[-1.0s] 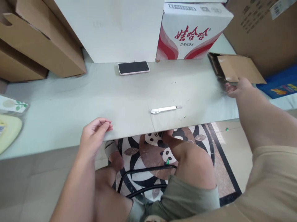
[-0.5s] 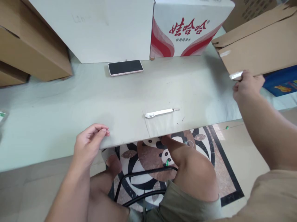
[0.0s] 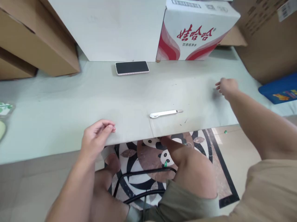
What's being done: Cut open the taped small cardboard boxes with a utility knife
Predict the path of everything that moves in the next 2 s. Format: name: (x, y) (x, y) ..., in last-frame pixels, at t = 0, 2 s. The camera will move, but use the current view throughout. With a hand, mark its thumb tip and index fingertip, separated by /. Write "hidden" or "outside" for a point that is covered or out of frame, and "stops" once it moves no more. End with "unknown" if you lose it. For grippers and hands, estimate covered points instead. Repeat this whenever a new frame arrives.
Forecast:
white utility knife: (165, 113) (169, 118)
small brown cardboard box: (44, 38) (128, 92)
left hand: (113, 126)/(113, 127) (57, 152)/(46, 114)

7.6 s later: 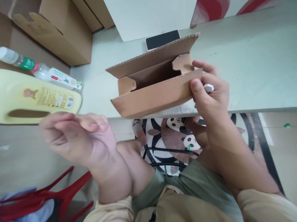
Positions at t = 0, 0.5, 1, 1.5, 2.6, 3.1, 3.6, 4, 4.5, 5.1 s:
white utility knife: (208, 89) (213, 87) (209, 86) (190, 96) (200, 116) (210, 116) (221, 116) (223, 115) (204, 121) (241, 92)
small brown cardboard box: (155, 80) (161, 102) (169, 107) (150, 80) (153, 77) (167, 83) (161, 83) (161, 83) (161, 81) (165, 82)
right hand: (192, 79)/(185, 91) (191, 80)/(188, 83) (193, 78)/(188, 77) (175, 97)/(167, 90) (179, 110)/(163, 102) unknown

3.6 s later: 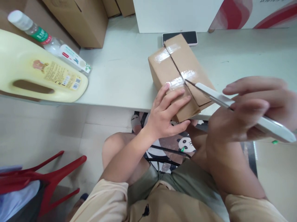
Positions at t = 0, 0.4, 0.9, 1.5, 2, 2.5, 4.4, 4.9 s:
white utility knife: (241, 110) (244, 109) (223, 114) (260, 93) (196, 90) (203, 81) stops
small brown cardboard box: (179, 77) (179, 77) (177, 76) (182, 77) (160, 67) (172, 65) (174, 88) (151, 82)
left hand: (189, 124)/(192, 98) (189, 126)/(193, 100) (190, 123)/(191, 101) (186, 125)/(189, 100) (138, 99)/(128, 79) (149, 94)/(145, 82) unknown
right hand: (264, 100)/(225, 109) (239, 91)/(207, 89) (199, 92)/(189, 97) (210, 90)/(197, 82) (193, 100)/(195, 83) (187, 93)/(183, 79) (241, 78)/(222, 96) (223, 72)/(216, 76)

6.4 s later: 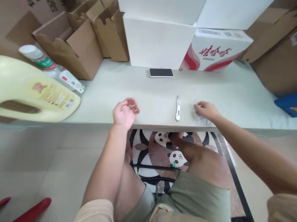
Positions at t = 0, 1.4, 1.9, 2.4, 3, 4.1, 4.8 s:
white utility knife: (178, 109) (128, 57) (165, 78) (201, 97) (202, 109) (193, 119) (194, 103)
small brown cardboard box: (72, 46) (112, 56) (163, 109) (164, 101) (158, 108) (162, 92) (163, 95)
left hand: (126, 102)/(130, 101) (84, 106)/(88, 109) (123, 116)/(135, 98) (138, 110)/(128, 91) (140, 98)/(136, 90) (157, 116)/(154, 102) (163, 119)/(163, 109)
right hand: (193, 104)/(195, 107) (130, 66)/(127, 60) unknown

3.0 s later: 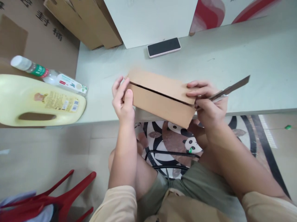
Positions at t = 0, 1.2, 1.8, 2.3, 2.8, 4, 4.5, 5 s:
white utility knife: (223, 94) (204, 113) (208, 84) (213, 71) (181, 78) hidden (189, 89) (192, 84)
small brown cardboard box: (160, 97) (168, 74) (157, 82) (160, 88) (158, 87) (153, 84) (147, 73) (150, 70)
left hand: (130, 91)/(127, 80) (153, 112)/(150, 93) (163, 113)/(162, 101) (169, 121)/(170, 110) (169, 121)/(171, 109) (158, 115)/(154, 100) (119, 95)/(122, 95) (129, 95)/(130, 94)
right hand: (194, 97)/(186, 98) (185, 118)/(171, 112) (206, 86)/(212, 75) (204, 52)/(209, 55) (176, 69)/(169, 66) unknown

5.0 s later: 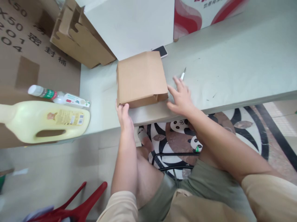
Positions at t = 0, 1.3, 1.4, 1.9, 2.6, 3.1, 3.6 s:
small brown cardboard box: (141, 78) (156, 88) (154, 109) (134, 83) (167, 94) (295, 65) outside
left hand: (126, 104)/(127, 102) (128, 107)/(122, 102) (123, 106)/(124, 108) (112, 104)/(119, 96) (138, 113)/(140, 106) (136, 105)/(134, 99) (138, 106)/(141, 105)
right hand: (168, 102)/(164, 86) (190, 82)/(188, 89) (194, 84)/(190, 93) (193, 76)/(185, 79) (185, 86)/(182, 94) outside outside/(289, 7)

